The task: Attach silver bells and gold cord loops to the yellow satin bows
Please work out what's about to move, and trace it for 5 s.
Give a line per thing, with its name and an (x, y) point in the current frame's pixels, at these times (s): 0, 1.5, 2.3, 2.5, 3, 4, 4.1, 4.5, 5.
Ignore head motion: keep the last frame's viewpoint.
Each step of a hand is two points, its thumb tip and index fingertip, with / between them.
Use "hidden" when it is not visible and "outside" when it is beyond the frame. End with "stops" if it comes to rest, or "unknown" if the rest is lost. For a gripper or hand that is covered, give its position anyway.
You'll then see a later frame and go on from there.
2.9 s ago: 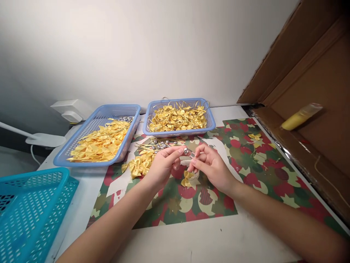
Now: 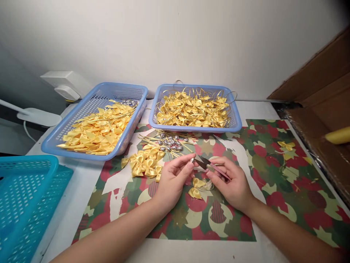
small silver bell: (193, 160) (194, 164) (201, 172) (202, 174) (202, 173) (204, 176) (204, 175) (203, 173) (205, 176)
pink thread snips: (213, 167) (214, 172) (218, 174) (219, 176) (218, 174) (219, 177) (219, 174) (220, 172) (220, 177)
left hand: (194, 163)/(196, 155) (197, 168)/(198, 160) (205, 176)/(202, 170) (206, 177)/(205, 174) (207, 178)/(202, 173) (206, 180)/(205, 177) (207, 180)/(204, 176) (209, 180)/(204, 175) (208, 182)/(207, 176)
right hand: (207, 172)/(207, 169) (208, 176)/(210, 173) (207, 172)/(205, 174) (208, 177)/(206, 180) (207, 175)/(207, 179) (209, 179)/(211, 183) (208, 178)/(210, 183) (206, 175)/(212, 183) (209, 180)/(215, 185)

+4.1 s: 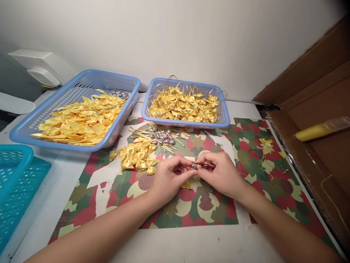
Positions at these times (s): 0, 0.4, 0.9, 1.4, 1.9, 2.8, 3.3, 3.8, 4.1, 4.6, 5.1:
small silver bell: (194, 167) (193, 165) (195, 168) (185, 154) (186, 155) (186, 157) (193, 166) (193, 168) (193, 168) (191, 164) (192, 167)
pink thread snips: (208, 166) (209, 164) (209, 168) (198, 158) (198, 159) (203, 162) (208, 166) (207, 170) (203, 167) (208, 155) (205, 158)
left hand: (197, 171)/(195, 168) (198, 171)/(195, 166) (197, 173)/(197, 168) (187, 157)/(188, 150) (188, 157)/(189, 152) (192, 161)/(186, 156) (197, 171)/(195, 166) (196, 171)/(195, 168) (194, 169)/(194, 169) (196, 168)/(191, 165) (193, 169)/(191, 169)
right hand: (198, 169)/(199, 174) (197, 167)/(202, 174) (199, 171)/(204, 175) (199, 158)/(199, 169) (198, 161)/(202, 172) (194, 166)/(201, 171) (198, 169)/(195, 171) (199, 171)/(199, 173) (197, 170)/(200, 173) (199, 161)/(200, 166) (194, 163)/(195, 169)

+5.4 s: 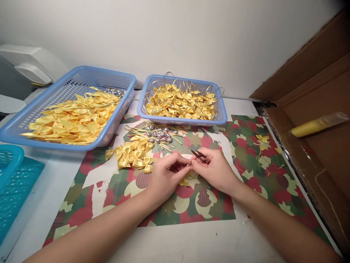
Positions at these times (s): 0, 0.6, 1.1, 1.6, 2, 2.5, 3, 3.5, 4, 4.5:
small silver bell: (189, 165) (189, 162) (188, 162) (190, 161) (190, 161) (190, 162) (189, 160) (188, 157) (183, 155) (178, 153)
pink thread snips: (202, 157) (203, 159) (200, 162) (204, 155) (204, 160) (202, 160) (197, 144) (204, 151) stops
left hand: (190, 166)/(189, 167) (192, 166)/(192, 162) (192, 166)/(193, 161) (192, 166)/(192, 159) (193, 166)/(194, 160) (193, 166)/(194, 162) (187, 157)/(191, 157) (191, 162)/(193, 155) (181, 147)/(184, 149) (176, 148)/(185, 149)
right hand: (192, 162)/(197, 167) (193, 163)/(198, 169) (193, 164)/(196, 168) (193, 159)/(207, 166) (196, 164)/(194, 169) (196, 162)/(198, 166) (198, 145)/(193, 142) (195, 152)/(191, 154) (184, 173)/(183, 176) (195, 158)/(195, 165)

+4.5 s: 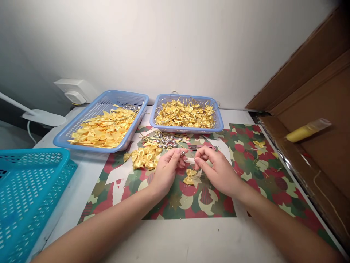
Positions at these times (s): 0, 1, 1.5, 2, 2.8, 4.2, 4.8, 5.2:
small silver bell: (183, 154) (191, 164) (198, 172) (199, 168) (197, 173) hidden (197, 169) (197, 167)
yellow satin bow: (190, 177) (190, 177) (190, 177) (193, 176) (199, 175) (194, 168) (196, 163) (194, 162)
thin gold cord: (196, 168) (194, 160) (196, 162) (199, 164) (216, 160) (215, 162) (217, 160) (218, 164)
left hand: (181, 149)/(189, 151) (191, 160)/(193, 160) (198, 166)/(203, 167) (199, 169)/(202, 162) (201, 175)/(205, 174) (195, 173)/(198, 169) (194, 168)/(198, 164) (193, 166)/(193, 164)
right hand: (196, 158)/(197, 163) (192, 161)/(189, 159) (194, 170)/(191, 168) (202, 161)/(198, 166) (240, 138)/(236, 143) (241, 142)/(237, 149) (243, 138)/(240, 146) (250, 143)/(246, 151)

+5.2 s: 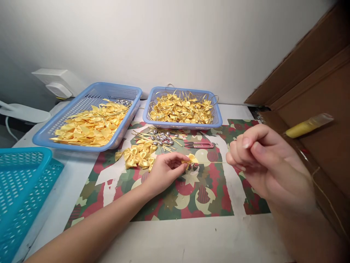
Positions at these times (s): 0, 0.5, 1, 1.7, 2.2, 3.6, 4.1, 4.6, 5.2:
yellow satin bow: (191, 160) (187, 155) (186, 156) (189, 162) (190, 166) (189, 166) (189, 160) (189, 157) (184, 148)
thin gold cord: (215, 163) (212, 166) (213, 163) (216, 171) (213, 175) (202, 179) (200, 172) (201, 171) (199, 146)
left hand: (189, 165)/(190, 162) (182, 160)/(185, 157) (181, 161)/(185, 157) (184, 170)/(188, 169) (191, 170)/(190, 172) (193, 170)/(189, 165) unknown
right hand: (253, 141)/(249, 151) (238, 157)/(237, 168) (282, 186)/(284, 192) (302, 175)/(306, 194) (271, 165)/(269, 179) (190, 163)/(197, 167) (190, 159)/(195, 164) (190, 156)/(197, 161) (210, 147)/(203, 147)

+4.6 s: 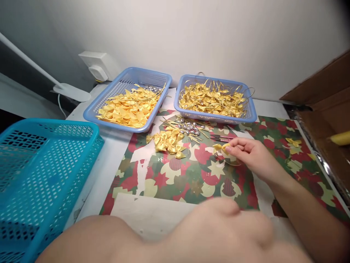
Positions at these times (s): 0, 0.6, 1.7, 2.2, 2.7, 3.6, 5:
yellow satin bow: (221, 148) (215, 139) hidden (233, 177) (238, 178) (233, 180) (216, 147)
thin gold cord: (232, 163) (234, 138) (259, 172) (265, 164) (271, 171) (263, 179) hidden
right hand: (223, 147)/(227, 153) (251, 140)/(240, 139) (310, 142)/(305, 145) outside outside outside/(348, 156) (222, 147)/(223, 156)

